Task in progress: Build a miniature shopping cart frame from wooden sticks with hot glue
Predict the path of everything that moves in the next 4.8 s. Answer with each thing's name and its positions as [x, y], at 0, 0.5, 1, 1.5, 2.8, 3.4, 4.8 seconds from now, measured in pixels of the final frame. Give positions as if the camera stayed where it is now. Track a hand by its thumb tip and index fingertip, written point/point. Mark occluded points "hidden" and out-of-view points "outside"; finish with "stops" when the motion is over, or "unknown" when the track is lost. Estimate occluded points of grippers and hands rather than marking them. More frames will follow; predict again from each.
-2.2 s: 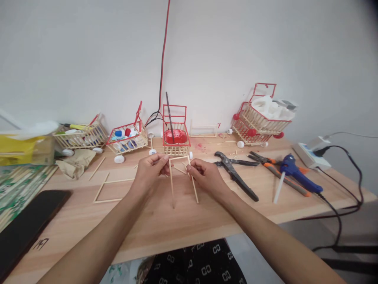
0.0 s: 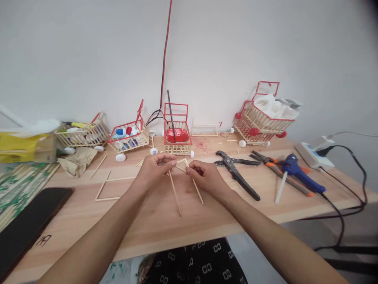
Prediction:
U-shaped wooden stick frame: [184, 182] [183, 187] stops
left hand: [178, 163]/[176, 159] [179, 164]/[179, 165] [179, 165]/[178, 167] [178, 165]/[178, 167] [178, 165]/[178, 167] [179, 164]/[177, 167] [177, 167]/[178, 170]
right hand: [188, 170]/[190, 177] [186, 173]/[187, 179] [186, 173]/[187, 180] [185, 173]/[187, 180] [185, 173]/[187, 181] [184, 171]/[184, 177] [185, 174]/[184, 182]

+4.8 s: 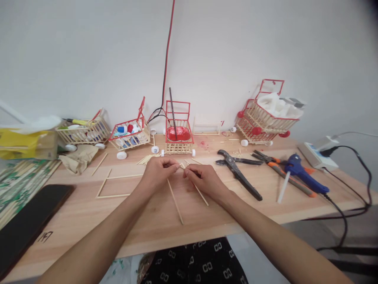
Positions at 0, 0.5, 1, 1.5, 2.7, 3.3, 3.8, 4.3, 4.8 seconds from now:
U-shaped wooden stick frame: [184, 189] [185, 189] [185, 189] [185, 189] [185, 187] [194, 186] [215, 169] [204, 148] [203, 149]
left hand: [179, 166]/[180, 168] [179, 166]/[180, 169] [179, 166]/[180, 169] [179, 166]/[180, 169] [174, 162]/[179, 164] [178, 164]/[180, 162] [199, 165]/[202, 164] [197, 166]/[196, 162] [193, 170]/[192, 166]
right hand: [186, 172]/[185, 180] [187, 173]/[186, 181] [187, 173]/[186, 181] [187, 173]/[186, 181] [188, 173]/[189, 177] [195, 172]/[196, 177] [213, 158]/[214, 164] [206, 141]/[208, 147] [206, 144]/[206, 144]

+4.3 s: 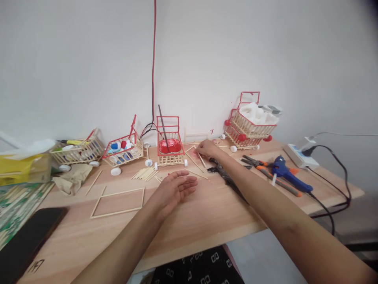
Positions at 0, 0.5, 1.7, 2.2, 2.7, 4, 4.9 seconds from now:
rectangular wooden stick frame: [120, 203] [120, 203] [120, 203] [116, 206] [115, 209] [144, 205] [150, 202]
rectangular wooden stick frame: [198, 138] [198, 138] [198, 138] [198, 138] [198, 139] [153, 190] [155, 195]
left hand: [188, 177]/[187, 174] [184, 182]/[183, 177] [117, 188]/[117, 193] [98, 205]/[94, 211] [95, 200]/[94, 203] [123, 199]/[123, 198] [129, 199]/[132, 203]
right hand: [197, 151]/[200, 156] [197, 153]/[198, 153] [197, 169]/[195, 174] [172, 184]/[171, 190] [210, 137]/[210, 138] [173, 188]/[177, 196] [173, 197]/[175, 202]

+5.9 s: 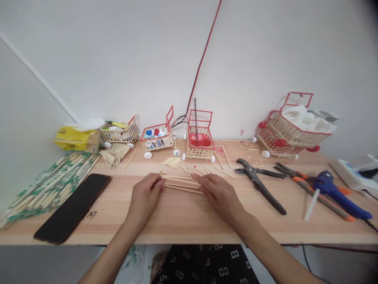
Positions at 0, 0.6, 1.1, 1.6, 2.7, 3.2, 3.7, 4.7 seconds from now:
rectangular wooden stick frame: [182, 185] [182, 184] [184, 184] [183, 187] [146, 157] [146, 164] [130, 132] [149, 143]
rectangular wooden stick frame: [182, 181] [183, 182] [185, 182] [185, 184] [228, 166] [226, 172] [244, 165] [226, 168]
left hand: [163, 180]/[163, 190] [163, 180]/[163, 189] [165, 180]/[167, 178] [162, 180]/[164, 180] [133, 160]/[126, 165] [132, 168]/[126, 172] [125, 134]/[122, 136] [131, 145]/[138, 148]
right hand: [203, 186]/[191, 175] [205, 183]/[196, 176] [205, 181]/[199, 176] [203, 186]/[197, 180] [256, 164]/[245, 170] [252, 168]/[243, 177] [274, 165]/[266, 175] [253, 164]/[244, 171]

